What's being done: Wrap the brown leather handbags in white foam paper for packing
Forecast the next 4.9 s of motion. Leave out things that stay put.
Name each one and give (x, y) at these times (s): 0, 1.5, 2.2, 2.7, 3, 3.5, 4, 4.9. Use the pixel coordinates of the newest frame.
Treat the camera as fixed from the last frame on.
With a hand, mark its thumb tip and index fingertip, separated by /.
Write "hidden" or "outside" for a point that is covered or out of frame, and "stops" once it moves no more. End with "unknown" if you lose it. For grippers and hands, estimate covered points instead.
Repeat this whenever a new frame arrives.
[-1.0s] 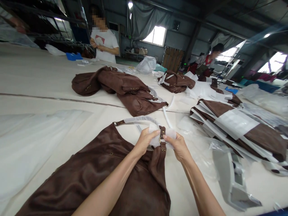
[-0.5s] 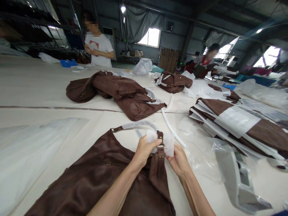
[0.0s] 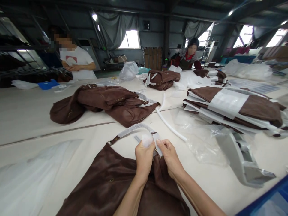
brown leather handbag: (119, 187) (109, 210) (107, 206) (117, 195) (130, 180) (143, 172) (140, 172) (120, 193)
small white foam paper piece: (152, 143) (157, 149) (156, 149) (158, 140) (161, 144) (162, 147) (162, 146) (165, 151)
clear tape piece: hidden hidden hidden hidden hidden hidden (272, 167) (172, 155)
left hand: (156, 141)/(154, 143) (155, 140)/(158, 143) (154, 139)/(158, 143) (160, 143)/(160, 148) (170, 146)/(166, 148) (172, 148)/(168, 152) (171, 149)/(167, 151) (167, 149)/(168, 157)
right hand: (159, 140)/(161, 147) (155, 148)/(155, 151) (160, 148)/(156, 157) (159, 147)/(163, 154) (177, 157)/(176, 156) (265, 158)/(262, 162) (277, 166)/(277, 170) (176, 155)/(180, 161)

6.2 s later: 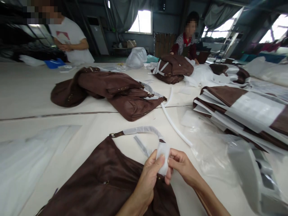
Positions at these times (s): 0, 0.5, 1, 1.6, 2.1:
brown leather handbag: (106, 187) (88, 201) (90, 213) outside (117, 215)
small white foam paper piece: (163, 157) (170, 157) (169, 149) (176, 145) (176, 145)
left hand: (164, 153)/(169, 158) (166, 159)/(169, 153) (161, 152)/(166, 147) (125, 131)/(122, 127) (122, 137)/(127, 144)
right hand: (166, 158)/(165, 164) (161, 161)/(166, 163) (164, 156)/(164, 155) (167, 199)/(163, 181) (150, 212)/(149, 188)

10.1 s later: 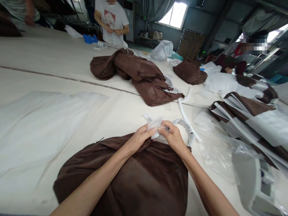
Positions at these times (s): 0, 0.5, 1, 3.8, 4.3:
brown leather handbag: (128, 177) (128, 172) (130, 166) hidden (135, 166)
small white foam paper piece: (156, 128) (159, 131) (158, 136) hidden (163, 134)
clear tape piece: hidden hidden hidden (243, 201) (164, 137)
left hand: (158, 130)/(159, 131) (160, 137)/(160, 137) (157, 134)/(155, 135) unknown
right hand: (158, 128)/(161, 131) (164, 138)/(158, 118) (162, 134)/(158, 135) (246, 200)/(240, 206) (164, 137)/(164, 146)

